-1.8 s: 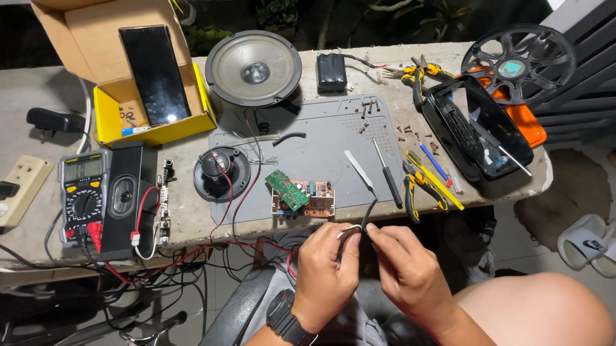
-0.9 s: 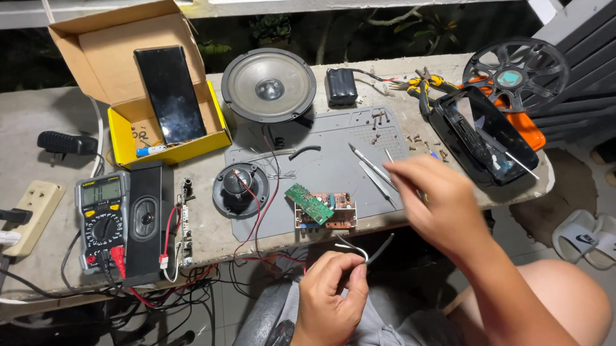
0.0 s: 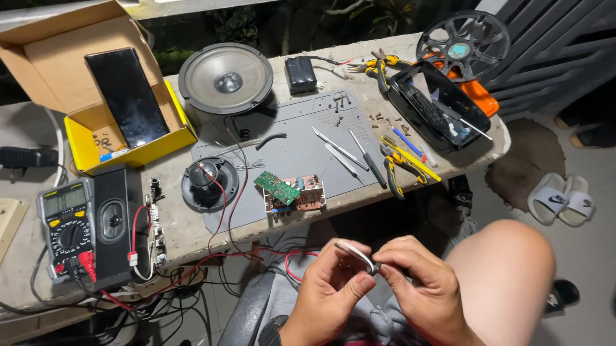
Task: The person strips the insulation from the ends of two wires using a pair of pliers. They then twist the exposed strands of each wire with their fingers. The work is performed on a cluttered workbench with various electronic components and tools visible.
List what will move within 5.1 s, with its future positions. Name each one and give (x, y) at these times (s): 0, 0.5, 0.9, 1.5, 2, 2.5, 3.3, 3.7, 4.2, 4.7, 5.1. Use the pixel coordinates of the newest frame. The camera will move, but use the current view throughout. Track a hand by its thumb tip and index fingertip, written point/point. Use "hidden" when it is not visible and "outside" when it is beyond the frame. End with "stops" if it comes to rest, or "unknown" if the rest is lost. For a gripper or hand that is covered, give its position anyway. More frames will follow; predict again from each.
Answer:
black cable with two inner wires: (369, 264) (357, 270) (352, 271) (369, 260) (376, 286) (376, 291) (358, 255) (343, 246) (341, 240) (337, 253) (338, 263)
short strip of black cable sheath: hidden hidden hidden hidden hidden hidden hidden (348, 158) (333, 153) stops
left hand: (372, 275)/(369, 252) (367, 281)/(370, 267) (365, 278)/(362, 271) (362, 267)/(367, 260) (371, 283)/(375, 284) (370, 280)/(370, 279) (357, 262)/(356, 261) (343, 249)/(350, 247) (341, 244)/(349, 237) (330, 245)/(337, 243) (333, 246)/(338, 263)
right hand: (379, 266)/(374, 262) (367, 275)/(368, 267) (362, 283)/(365, 271) (384, 275)/(379, 262) (383, 270)/(379, 287) (383, 292)/(366, 268) (433, 200)/(422, 200) (346, 161)/(336, 155) (379, 240)/(365, 230) (351, 283)/(355, 282) (345, 283)/(346, 275)

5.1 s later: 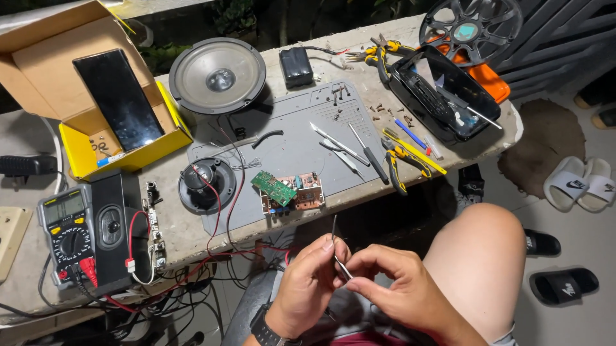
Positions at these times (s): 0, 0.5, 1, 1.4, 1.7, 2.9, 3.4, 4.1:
black cable with two inner wires: (339, 261) (363, 260) (358, 261) (341, 251) (331, 246) (343, 258) (343, 255) (330, 256)
yellow and black cutting pliers: (399, 161) (399, 161) (400, 158) (412, 153) (436, 207) (362, 272) (365, 271) (405, 247)
short strip of black cable sheath: hidden hidden (379, 273) (364, 243) (348, 232) (369, 250) (371, 247) (360, 241)
left hand: (333, 244)/(339, 261) (364, 268)/(364, 270) (364, 269)/(367, 255) (347, 258)/(344, 248) (333, 252)/(328, 243) (349, 265)/(340, 262) (353, 259)/(350, 253) (353, 250)/(340, 248)
right hand: (346, 283)/(347, 274) (380, 243)/(380, 226) (406, 170)/(410, 154) (398, 167)/(417, 140) (476, 229)/(420, 188) (356, 280)/(351, 264) (359, 283)/(357, 261) (374, 257)/(375, 240)

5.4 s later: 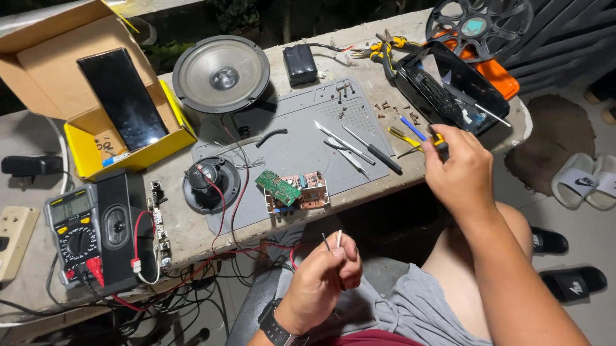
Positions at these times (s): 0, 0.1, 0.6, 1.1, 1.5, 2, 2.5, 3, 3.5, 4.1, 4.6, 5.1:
black cable with two inner wires: (336, 247) (346, 247) (356, 256) (354, 257) (353, 257) (353, 256) (356, 256) (354, 256) stops
yellow and black cutting pliers: (437, 140) (437, 152) (377, 263) (377, 266) (377, 265) (375, 263) stops
left hand: (343, 253)/(349, 258) (355, 252)/(353, 264) (362, 259)/(361, 261) (359, 260)/(358, 260) (359, 260)/(360, 260) (358, 259)/(359, 259) (358, 260)/(353, 257) (357, 258)/(356, 262) (352, 253)/(354, 264) (352, 254)/(355, 264) (354, 255)/(356, 268) (353, 255)/(353, 269)
right hand: (429, 144)/(434, 128) (425, 157)/(428, 141) (366, 270)/(360, 258) (366, 270)/(360, 259) (367, 269)/(362, 257) (365, 268)/(362, 257) (366, 269)/(362, 258) (367, 267)/(360, 254) (370, 265)/(360, 245) (367, 266)/(358, 250) (368, 273)/(363, 257) (365, 269)/(355, 256)

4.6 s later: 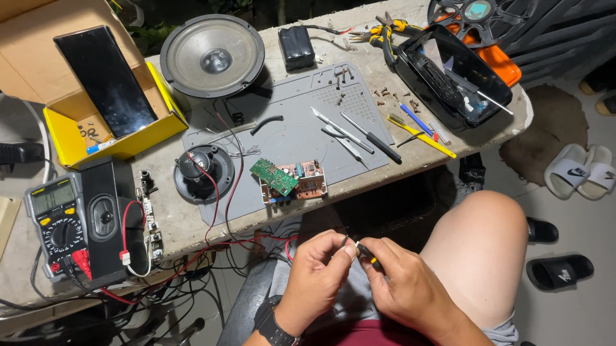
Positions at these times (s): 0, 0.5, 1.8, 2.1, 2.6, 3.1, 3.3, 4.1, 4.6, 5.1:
black cable with two inner wires: (351, 244) (348, 243) (375, 178) (363, 173) (390, 194) (387, 215) (384, 216) stops
yellow and black cutting pliers: (371, 258) (371, 255) (428, 166) (419, 164) (429, 208) (411, 229) (407, 230) stops
left hand: (352, 245)/(354, 258) (351, 244)/(351, 259) (398, 173)/(363, 197) (395, 178)/(374, 179) (392, 196)/(402, 194) (388, 218)/(386, 219) (386, 220)/(385, 221) stops
right hand: (366, 262)/(361, 247) (363, 259)/(353, 246) (414, 167)/(406, 160) (408, 169)/(397, 152) (413, 214)/(407, 193) (396, 237)/(387, 223) (393, 239)/(385, 224) stops

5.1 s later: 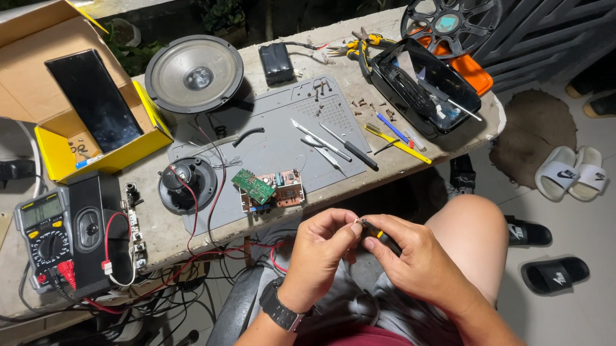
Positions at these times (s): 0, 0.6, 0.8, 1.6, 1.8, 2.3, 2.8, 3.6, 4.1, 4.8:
black cable with two inner wires: (358, 222) (354, 225) (355, 226) (355, 224) (355, 224) (354, 223) (355, 223) (355, 225) (350, 222) (346, 225)
right hand: (366, 241)/(359, 226) (379, 233)/(365, 214) (384, 233)/(366, 216) (376, 235)/(361, 219) (375, 234)/(362, 218) (376, 231)/(362, 214) (378, 228)/(361, 213) (381, 229)/(362, 214) (370, 233)/(360, 215) (366, 235)/(359, 219)

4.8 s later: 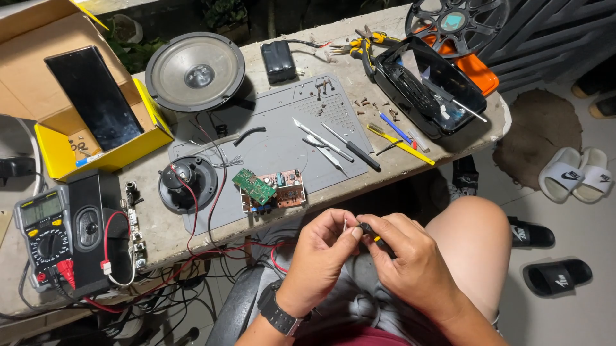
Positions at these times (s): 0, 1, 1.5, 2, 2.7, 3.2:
black cable with two inner wires: (347, 227) (347, 226) (347, 225) (350, 225) (363, 180) (349, 184)
yellow and black cutting pliers: (373, 235) (375, 235) (373, 234) (375, 232) (406, 174) (409, 148)
left hand: (360, 230)/(358, 230) (361, 229)/(358, 229) (360, 228)/(358, 228) (362, 228)/(360, 226) (393, 173)/(362, 190) (384, 198)/(365, 185)
right hand: (368, 237)/(361, 221) (377, 237)/(363, 216) (371, 236)/(357, 217) (373, 234)/(362, 215) (397, 178)/(396, 159) (406, 161)/(404, 134)

